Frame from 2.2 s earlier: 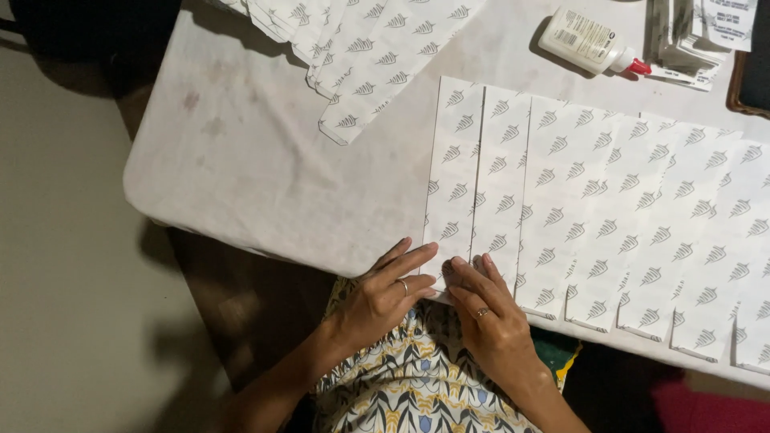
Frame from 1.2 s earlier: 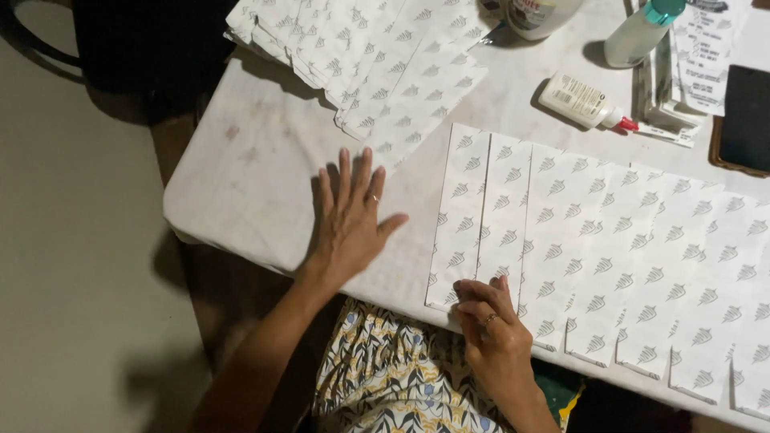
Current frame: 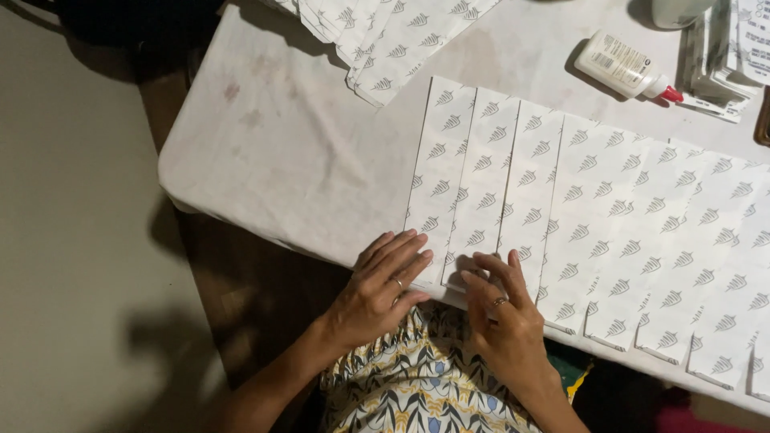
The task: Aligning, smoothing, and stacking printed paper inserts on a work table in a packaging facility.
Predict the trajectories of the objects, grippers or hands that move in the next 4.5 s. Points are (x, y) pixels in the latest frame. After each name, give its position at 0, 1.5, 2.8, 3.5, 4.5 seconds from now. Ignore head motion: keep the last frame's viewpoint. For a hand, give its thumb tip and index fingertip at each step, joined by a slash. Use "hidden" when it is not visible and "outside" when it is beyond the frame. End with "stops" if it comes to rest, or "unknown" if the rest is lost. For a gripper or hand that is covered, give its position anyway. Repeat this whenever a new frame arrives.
left hand: (430, 293)/(431, 254) (401, 256)/(407, 248) (381, 281)/(381, 245) (366, 269)/(368, 256) (368, 94)/(349, 89)
right hand: (471, 295)/(461, 273) (426, 277)/(427, 273) (428, 282)/(417, 260) (377, 280)/(369, 267) (386, 270)/(376, 255)

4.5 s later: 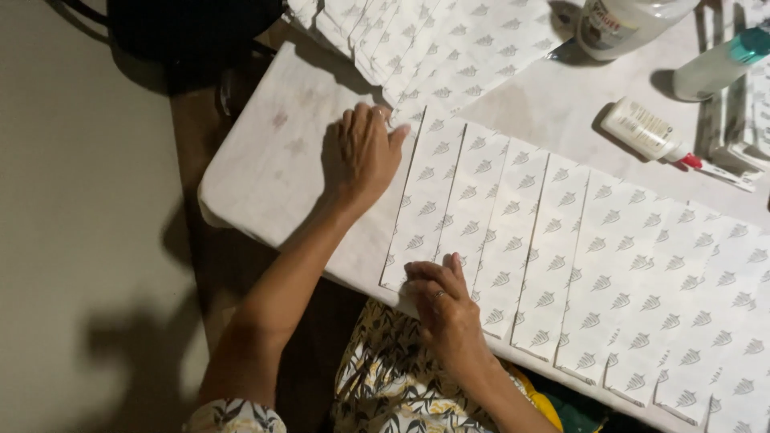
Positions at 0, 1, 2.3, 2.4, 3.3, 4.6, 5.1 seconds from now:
leaf-printed white paper insert: (445, 54) (446, 80) (397, 191) (398, 191) (396, 187) (398, 194) (398, 194)
left hand: (407, 132)/(389, 125) (369, 141)/(373, 132) (351, 279)/(359, 250) (351, 278)/(356, 251) (355, 267)/(349, 265) (418, 76)/(409, 42) (401, 8)/outside
right hand: (412, 299)/(405, 284) (416, 295)/(408, 281) (359, 289)/(354, 270) (360, 290)/(353, 271) (362, 275)/(362, 275) (376, 271)/(374, 266) (374, 271)/(374, 266)

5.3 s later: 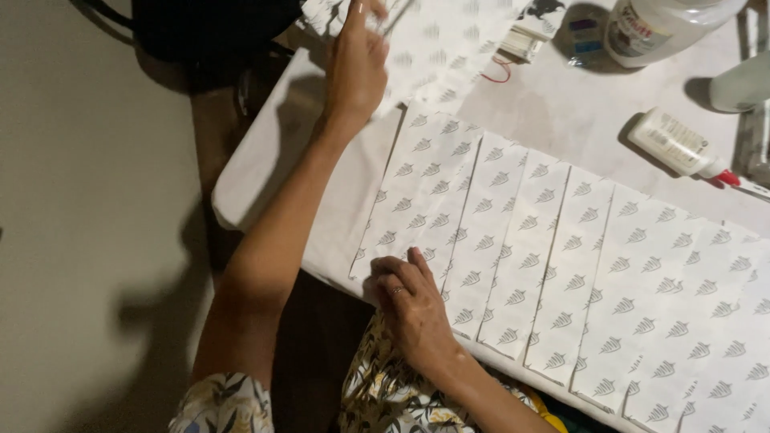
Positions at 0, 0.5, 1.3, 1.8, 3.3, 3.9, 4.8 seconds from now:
leaf-printed white paper insert: (433, 48) (389, 172) (378, 176) (376, 175) (380, 179) (374, 187) (374, 187)
left hand: (379, 48)/(382, 36) (345, 233)/(341, 203) (316, 271)/(318, 241) (312, 265)/(314, 254) (310, 247)/(314, 243) (377, 127)/(375, 115) outside
right hand: (376, 284)/(374, 278) (370, 293)/(360, 273) (334, 283)/(318, 269) (317, 272)/(318, 268) (331, 262)/(332, 266) (340, 258)/(336, 257) (350, 267)/(337, 257)

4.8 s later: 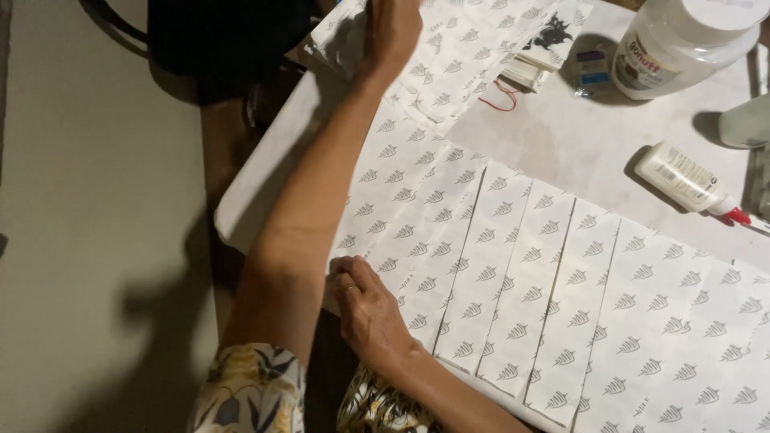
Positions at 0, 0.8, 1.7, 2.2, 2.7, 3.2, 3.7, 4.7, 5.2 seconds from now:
leaf-printed white paper insert: (427, 42) (278, 206) (240, 201) (232, 201) (241, 196) (284, 183) (320, 160) stops
leaf-printed white paper insert: hidden hidden hidden hidden hidden hidden hidden (487, 31) (475, 19)
left hand: (382, 0)/outside (302, 247)/(294, 223) (277, 276)/(276, 259) (278, 274)/(279, 260) (286, 260)/(283, 254) (272, 224)/(284, 230) (493, 114)/(477, 53) (480, 71)/(473, 46) (463, 28)/(451, 1)
right hand: (347, 290)/(334, 280) (315, 288)/(307, 283) (317, 294)/(311, 286) (276, 281)/(278, 279) (284, 270)/(287, 272) (297, 275)/(296, 271) (318, 273)/(312, 257) (337, 265)/(336, 260) (311, 267)/(312, 266)

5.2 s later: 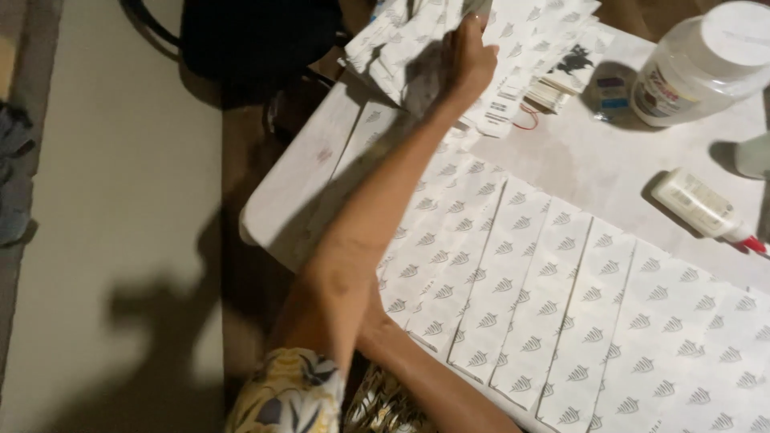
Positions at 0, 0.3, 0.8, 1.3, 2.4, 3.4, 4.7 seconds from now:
leaf-printed white paper insert: (505, 42) (364, 84) (315, 152) (229, 153) (300, 173) (310, 170) (303, 173)
leaf-printed white paper insert: hidden (421, 123) (359, 181) (334, 192) (367, 155) (511, 73) (514, 107)
left hand: (493, 51)/(483, 25) (348, 95)/(328, 85) (298, 167)/(285, 144) (219, 141)/(190, 121) (298, 197)/(277, 153) (300, 189)/(285, 173) (259, 237)/(258, 233)
right hand: (332, 270)/(333, 270) (323, 274)/(316, 261) (310, 263)/(305, 260) (329, 238)/(331, 219) (360, 161)/(381, 163) (463, 110)/(479, 85) (273, 243)/(275, 247)

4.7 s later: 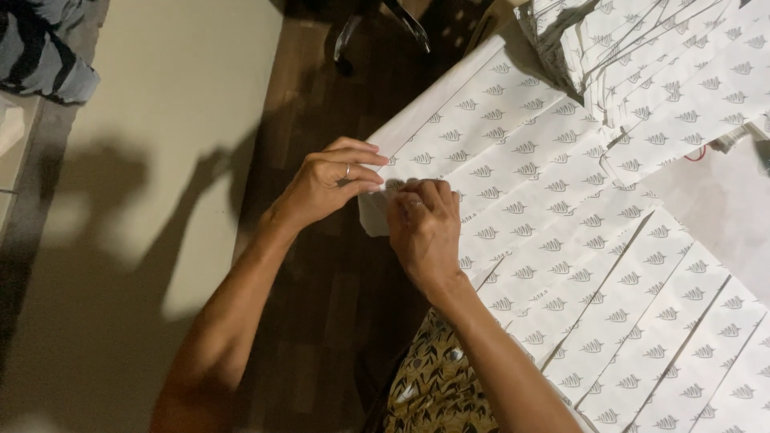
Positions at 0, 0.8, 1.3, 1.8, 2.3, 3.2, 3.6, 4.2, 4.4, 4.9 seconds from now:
left hand: (382, 187)/(382, 181) (382, 176)/(387, 167) (375, 174)/(387, 173) (529, 244)/(509, 220) outside outside outside outside outside outside
right hand: (393, 197)/(394, 202) (397, 195)/(399, 198) (389, 191)/(396, 197) outside outside outside outside outside outside outside

